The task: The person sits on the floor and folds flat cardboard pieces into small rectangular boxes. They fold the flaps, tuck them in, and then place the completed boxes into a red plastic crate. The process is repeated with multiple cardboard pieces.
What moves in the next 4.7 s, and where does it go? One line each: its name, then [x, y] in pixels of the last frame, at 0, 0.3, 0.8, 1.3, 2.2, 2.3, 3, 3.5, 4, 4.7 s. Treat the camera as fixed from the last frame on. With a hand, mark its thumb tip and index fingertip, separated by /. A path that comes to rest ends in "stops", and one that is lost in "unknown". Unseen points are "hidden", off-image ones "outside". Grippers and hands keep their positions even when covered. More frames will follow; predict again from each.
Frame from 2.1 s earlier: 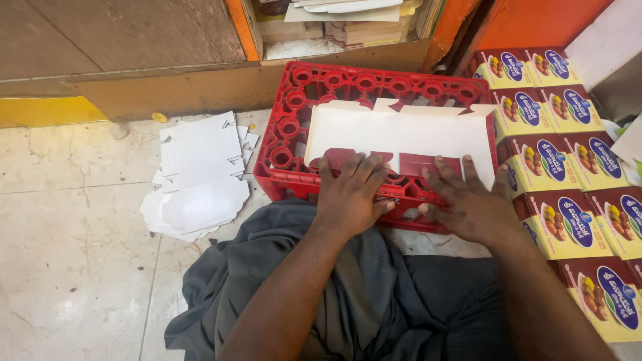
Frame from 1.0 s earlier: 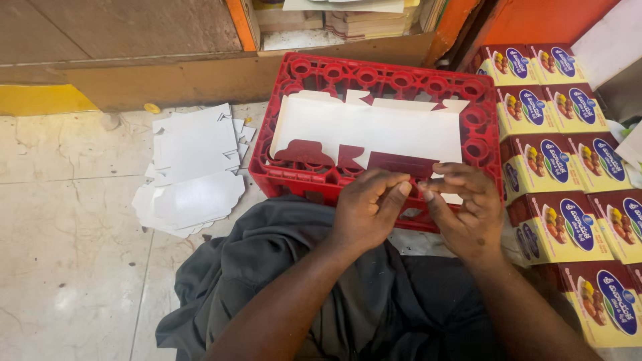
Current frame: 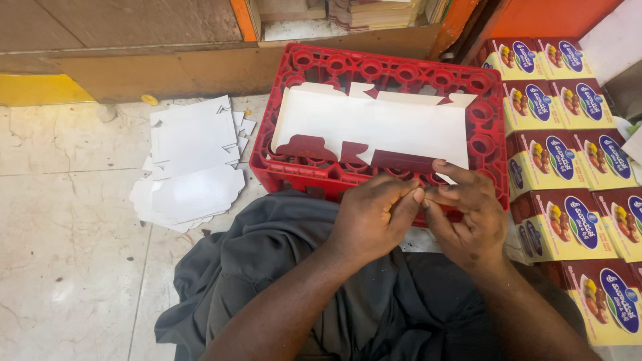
left hand: [421, 194]/[417, 182] [418, 195]/[416, 184] [421, 199]/[416, 188] [415, 213]/[418, 203] [410, 212]/[413, 206] [412, 212]/[415, 206] [423, 208]/[421, 199] [404, 193]/[400, 174] [423, 200]/[408, 162] [404, 186]/[406, 168]
right hand: [424, 197]/[444, 188] [422, 197]/[442, 185] [426, 199]/[445, 185] [429, 212]/[450, 188] [427, 219]/[442, 189] [427, 218]/[443, 189] [430, 213]/[450, 189] [459, 196]/[471, 156] [452, 179]/[459, 163] [454, 175]/[448, 169]

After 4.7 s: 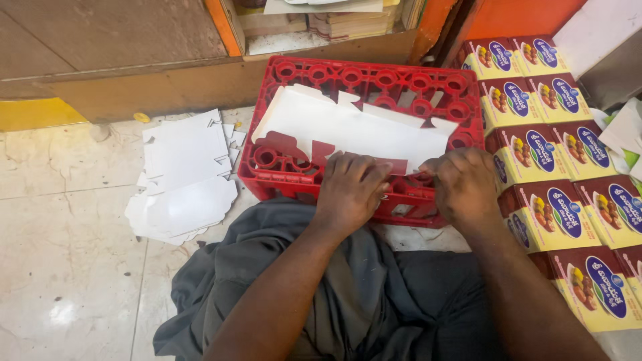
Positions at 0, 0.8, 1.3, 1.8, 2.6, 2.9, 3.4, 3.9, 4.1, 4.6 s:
maroon and yellow cardboard box with white inside: [353, 135] [349, 147] [356, 152] [395, 170] [418, 148] [400, 165] [451, 152] [384, 171] [377, 162] [347, 163]
left hand: [387, 187]/[387, 169] [300, 138]/[298, 149] [337, 168]/[323, 131] [378, 207]/[372, 158] [372, 188]/[362, 165] [376, 190]/[365, 168] [383, 184]/[378, 162] [395, 198]/[403, 185] [381, 196]/[381, 175] [399, 191]/[379, 171]
right hand: [434, 174]/[427, 168] [380, 208]/[408, 214] [370, 229]/[377, 209] [375, 167]/[383, 142] [420, 152]/[458, 115] [420, 154]/[426, 143] [524, 116]/[500, 115] [410, 174]/[410, 157] [395, 179]/[397, 157] [424, 177]/[414, 166]

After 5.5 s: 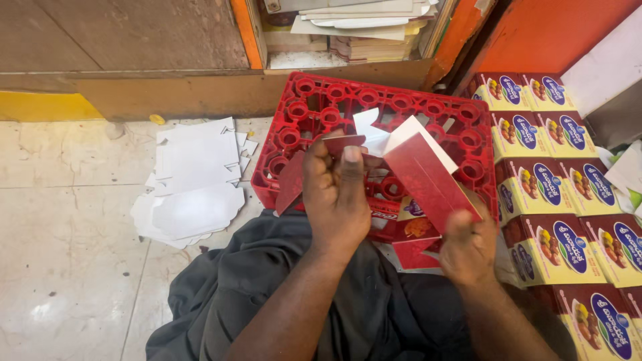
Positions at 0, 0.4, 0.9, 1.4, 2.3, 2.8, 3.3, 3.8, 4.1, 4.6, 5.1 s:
maroon and yellow cardboard box with white inside: [396, 170] [384, 157] [401, 149] [404, 149] [390, 178] [378, 217] [374, 218] [388, 226] [386, 231] [376, 114] [405, 124]
left hand: [354, 151]/[349, 136] [403, 179]/[396, 146] [413, 192]/[415, 159] [420, 207]/[429, 175] [425, 221]/[419, 203] [378, 179]/[371, 174] [385, 177]/[386, 172] [395, 189]/[400, 182] [402, 197]/[407, 191] [433, 205]/[417, 172] [414, 213]/[426, 190]
right hand: [455, 211]/[444, 179] [473, 192]/[467, 181] [461, 198]/[459, 197] [459, 201]/[457, 199] [451, 166]/[464, 155] [437, 187]/[438, 175] [434, 198]/[430, 190] [445, 203]/[434, 190] [437, 208]/[431, 197] [449, 193]/[447, 166] [441, 188]/[450, 146]

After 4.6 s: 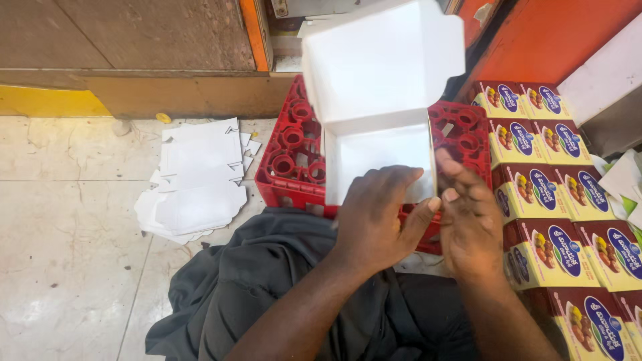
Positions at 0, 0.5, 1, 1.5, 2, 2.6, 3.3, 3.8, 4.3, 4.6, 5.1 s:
maroon and yellow cardboard box with white inside: [381, 115] [409, 128] [442, 125] [468, 126] [463, 131] [472, 132] [476, 123] [450, 131] [427, 146] [367, 129] [372, 135]
left hand: [435, 204]/[420, 172] [415, 213]/[428, 190] [420, 210]/[432, 186] [410, 209]/[410, 183] [401, 184]/[397, 170] [400, 194]/[403, 167] [414, 199]/[409, 166] [332, 147]/[339, 151] [390, 187]/[369, 149] [370, 170]/[345, 151] [379, 179]/[351, 162]
right hand: [450, 194]/[448, 168] [443, 190]/[452, 150] [453, 180]/[456, 154] [478, 170]/[471, 151] [452, 174]/[457, 159] [436, 182]/[456, 166] [437, 182]/[462, 163] [462, 185]/[463, 145] [493, 164]/[470, 146] [432, 193]/[442, 170] [411, 190]/[421, 186]

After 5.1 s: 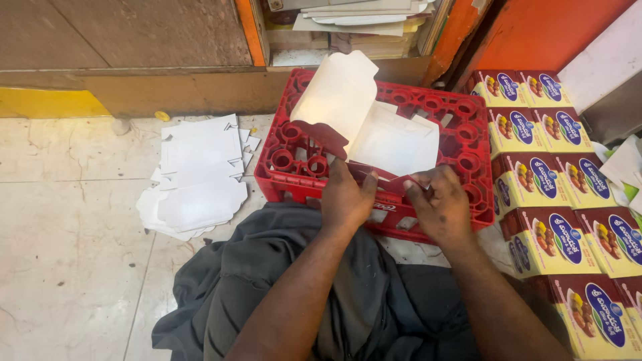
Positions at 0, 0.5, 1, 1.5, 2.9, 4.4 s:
maroon and yellow cardboard box with white inside: [366, 130] [372, 129] [374, 130] [374, 132] [408, 138] [393, 146]
left hand: [374, 174]/[346, 158] [379, 178]/[350, 158] [381, 180]/[354, 166] [382, 180]/[355, 165] [394, 192]/[370, 140] [410, 187]/[378, 165]
right hand: [407, 184]/[417, 179] [406, 182]/[418, 181] [398, 182]/[406, 179] [391, 188]/[401, 175] [417, 178]/[452, 148] [391, 201]/[428, 162]

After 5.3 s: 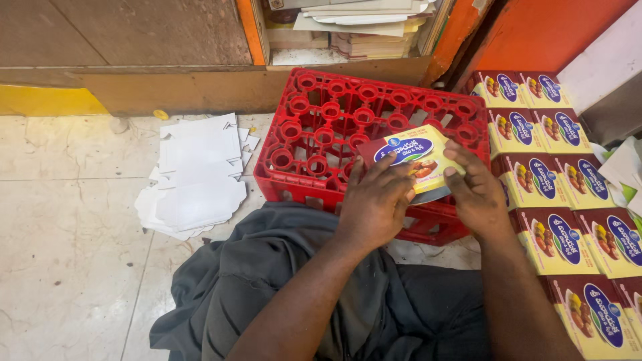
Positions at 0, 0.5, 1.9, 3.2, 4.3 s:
left hand: [411, 195]/[411, 183] [397, 187]/[399, 172] [386, 165]/[368, 174] [378, 157]/[379, 145] [386, 177]/[379, 171]
right hand: [448, 172]/[445, 153] [433, 183]/[438, 153] [424, 184]/[444, 145] [389, 214]/[424, 181] [436, 178]/[436, 171]

